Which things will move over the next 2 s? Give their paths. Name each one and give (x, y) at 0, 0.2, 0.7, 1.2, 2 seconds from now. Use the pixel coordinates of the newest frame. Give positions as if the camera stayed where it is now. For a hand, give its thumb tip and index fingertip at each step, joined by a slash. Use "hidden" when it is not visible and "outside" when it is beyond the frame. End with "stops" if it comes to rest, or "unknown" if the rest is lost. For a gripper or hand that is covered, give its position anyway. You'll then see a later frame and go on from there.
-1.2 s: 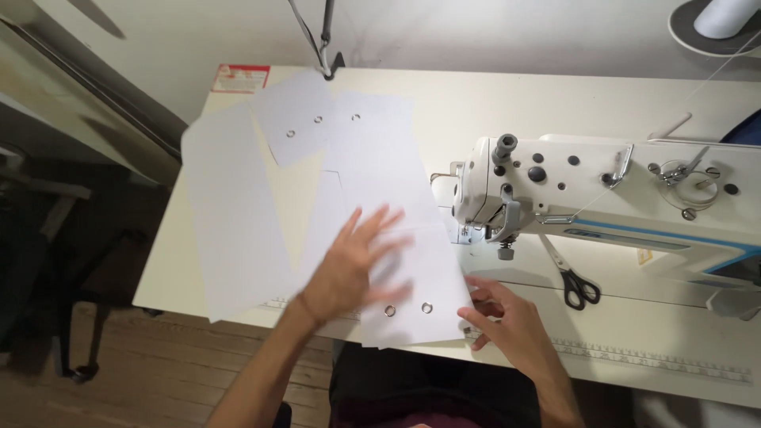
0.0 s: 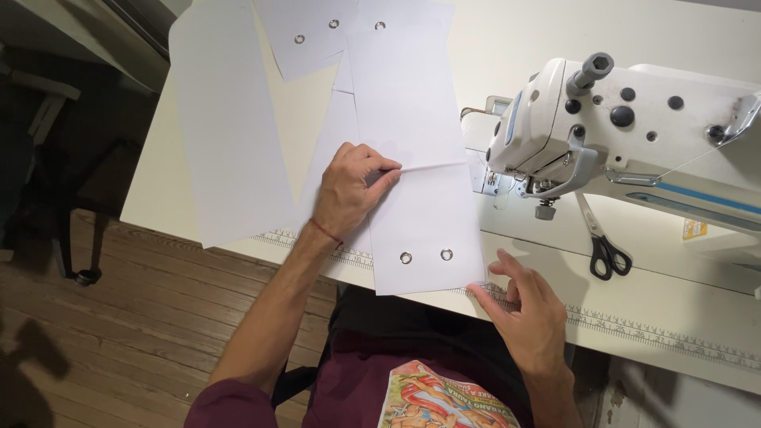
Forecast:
left hand: (398, 173)/(398, 169) (399, 171)/(398, 167) (398, 170)/(396, 164) (399, 170)/(397, 164) (435, 178)/(432, 152)
right hand: (476, 287)/(501, 254) (477, 286)/(498, 259) (480, 282)/(497, 259) (478, 284)/(488, 268) (478, 281)/(476, 273)

